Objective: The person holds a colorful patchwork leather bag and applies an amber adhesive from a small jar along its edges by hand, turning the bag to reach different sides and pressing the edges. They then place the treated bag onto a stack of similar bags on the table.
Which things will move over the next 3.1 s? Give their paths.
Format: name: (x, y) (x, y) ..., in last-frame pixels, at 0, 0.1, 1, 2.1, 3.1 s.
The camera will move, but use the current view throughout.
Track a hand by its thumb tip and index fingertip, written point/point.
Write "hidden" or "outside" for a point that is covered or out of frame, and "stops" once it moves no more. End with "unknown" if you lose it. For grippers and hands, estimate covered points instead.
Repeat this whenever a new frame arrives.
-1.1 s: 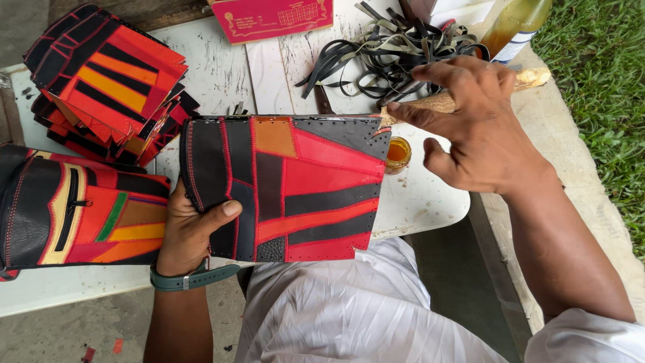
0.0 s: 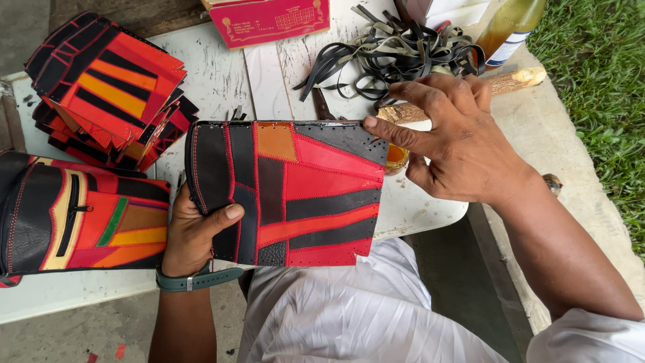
red and black patchwork leather bag: (286, 194) (284, 192) (262, 169) (288, 181) (286, 181)
left hand: (239, 209)/(230, 169) (236, 209)/(224, 169) (226, 203)/(207, 175) (246, 210)/(233, 178) (247, 209)/(233, 175)
right hand: (418, 157)/(374, 127) (430, 149)/(394, 122) (412, 151)/(391, 157) (420, 177)/(379, 115) (410, 165)/(375, 127)

